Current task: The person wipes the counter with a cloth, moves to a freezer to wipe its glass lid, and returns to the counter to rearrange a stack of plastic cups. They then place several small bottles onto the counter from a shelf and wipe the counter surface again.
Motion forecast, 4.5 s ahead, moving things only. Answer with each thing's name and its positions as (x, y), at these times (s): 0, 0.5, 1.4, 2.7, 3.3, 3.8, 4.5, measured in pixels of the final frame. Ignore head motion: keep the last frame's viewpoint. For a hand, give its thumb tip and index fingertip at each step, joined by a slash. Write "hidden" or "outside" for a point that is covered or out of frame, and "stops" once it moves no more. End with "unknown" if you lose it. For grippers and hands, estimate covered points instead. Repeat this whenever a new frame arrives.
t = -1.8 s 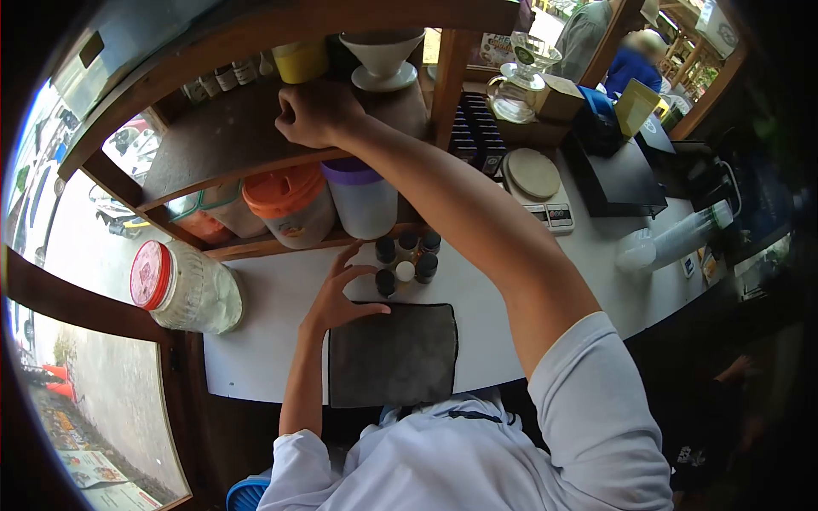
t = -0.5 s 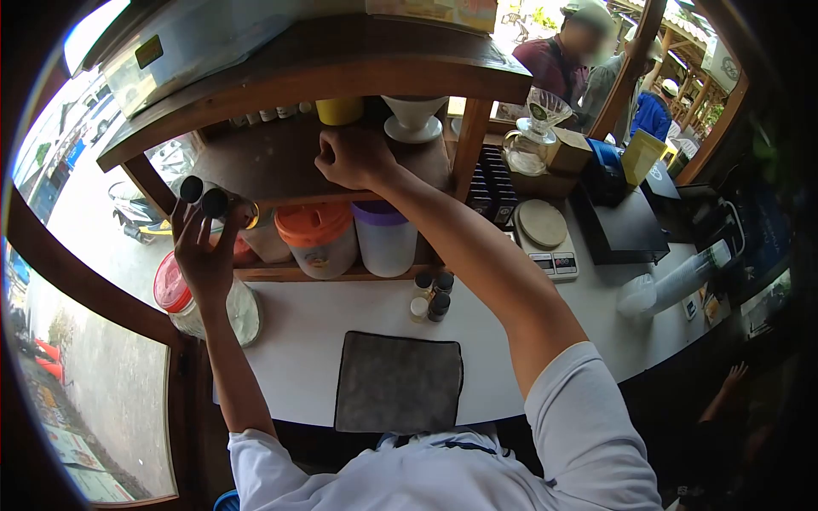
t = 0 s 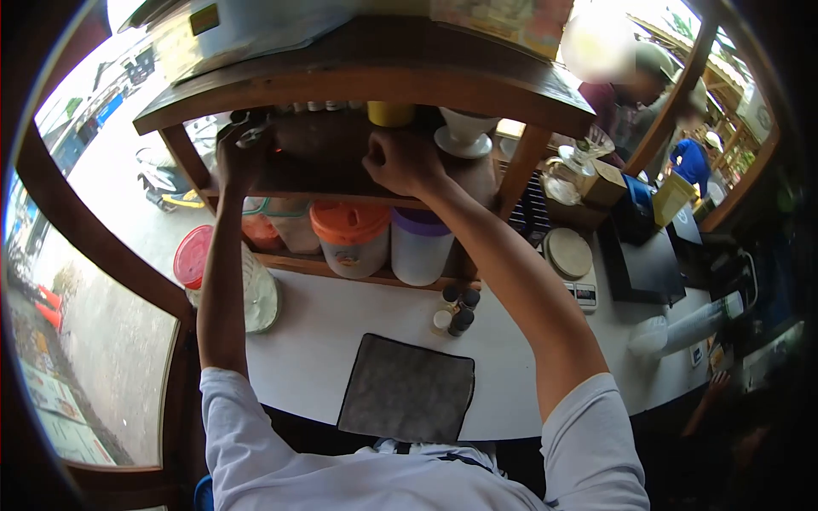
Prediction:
bunch of three small black-capped bottles: (253, 130) (247, 111) (251, 112) hidden hidden hidden (257, 109)
left hand: (274, 129)/(259, 120) (264, 100)/(251, 93) (256, 98)/(243, 99) (289, 87)/(281, 78) (297, 88)/(291, 79) (304, 83)/(300, 75) (320, 89)/(318, 80)

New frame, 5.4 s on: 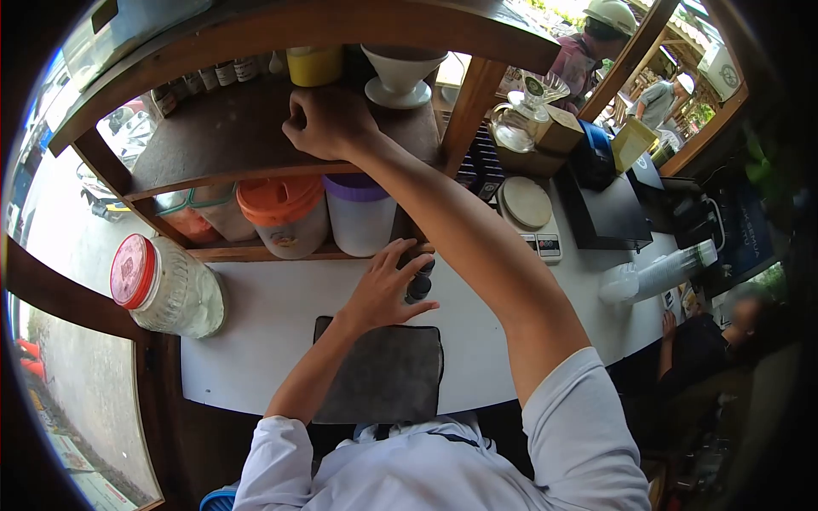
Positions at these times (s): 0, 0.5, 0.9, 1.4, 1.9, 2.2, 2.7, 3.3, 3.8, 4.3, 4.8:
bunch of four small bottles, one white-capped: (418, 277) (422, 271) (425, 271) (362, 287) (190, 161) (188, 129) (183, 122) (177, 116) (173, 116) (178, 112) (188, 104)
left hand: (433, 302)/(430, 256) (432, 280)/(433, 251) (430, 282)/(435, 259) (364, 293)/(354, 259) (200, 149)/(174, 111) (206, 108)/(190, 86) (195, 86)/(187, 72) (176, 88)/(157, 76) (167, 102)/(149, 84) (179, 105)/(152, 77) (194, 106)/(170, 79)
right hand: (287, 126)/(298, 117) (288, 126)/(301, 117) (289, 125)/(303, 116) (288, 123)/(300, 115) (288, 117)/(291, 107) (231, 139)/(230, 69) (181, 128)/(193, 73) (188, 98)/(200, 69) (201, 80)/(206, 67) (192, 92)/(210, 53) (225, 52)/(232, 39)

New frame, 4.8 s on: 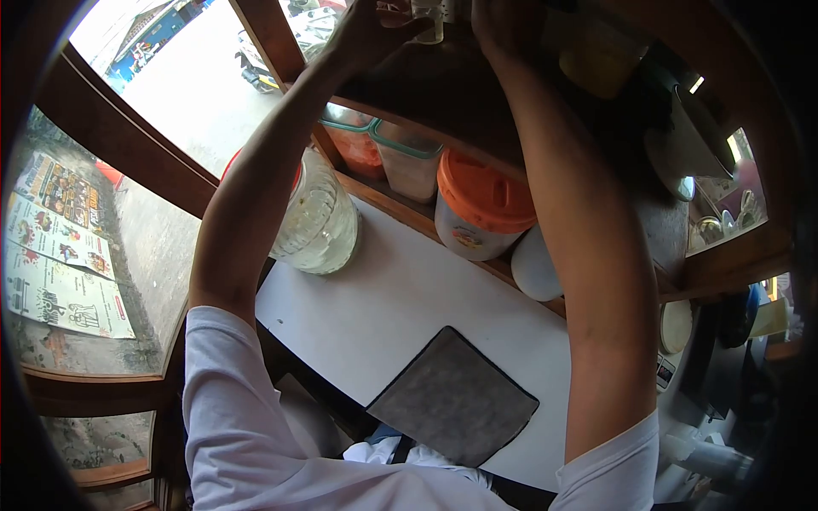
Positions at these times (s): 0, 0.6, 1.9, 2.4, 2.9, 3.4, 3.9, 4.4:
dark grey cloth: (454, 397) (454, 397) (459, 403) (483, 414) (464, 400) stops
short stack of clear plastic lids: (677, 446) (677, 446) (677, 446) (677, 446) (682, 442) (687, 425) (695, 414) (686, 408)
left hand: (425, 25)/outside (446, 50)/(458, 40) (504, 419)/(487, 371) (532, 423)/(535, 382) (525, 409)/(521, 375) (573, 441)/(579, 424) (564, 448)/(571, 435) (554, 452)/(558, 441)
right hand: outside outside (549, 445)/(550, 444) (585, 470)/(587, 467) (674, 442)/(692, 456) (673, 435)/(693, 443) (698, 417)/(714, 416) (685, 410)/(701, 404)

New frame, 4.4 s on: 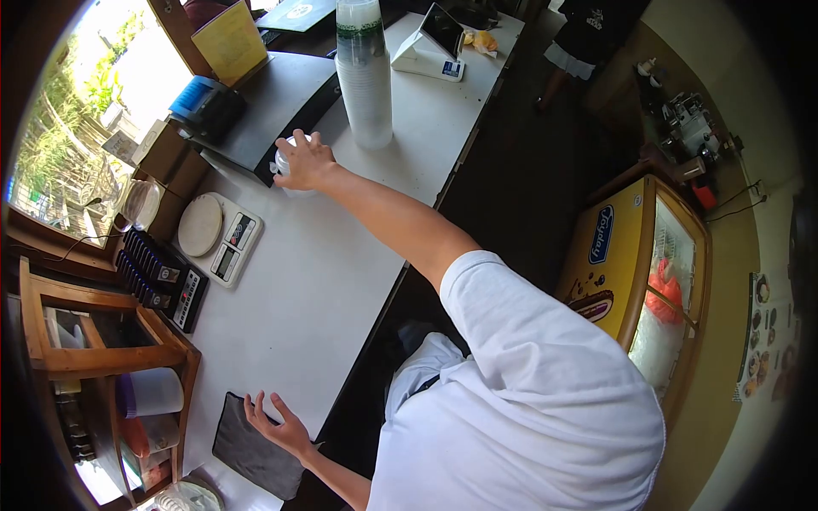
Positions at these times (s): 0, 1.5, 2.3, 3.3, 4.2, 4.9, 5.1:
short stack of clear plastic lids: (294, 164) (298, 180) (289, 190) (279, 211) (279, 211) hidden hidden
tall stack of plastic cups: (364, 74) (364, 74) (358, 89) (289, 122) (289, 122) hidden hidden
left hand: (271, 398)/(262, 393) (403, 135)/(334, 118) (342, 165)/(291, 148) (250, 283)/(207, 301) (361, 250)/(351, 249) (561, 231)/(548, 233) (561, 198)/(551, 199)
right hand: (277, 182)/(281, 146) (391, 76)/(423, 6) (351, 119)/(365, 53) (322, 136)/(353, 75) (533, 251)/(528, 245) (646, 302)/(649, 308) (640, 304)/(641, 316)

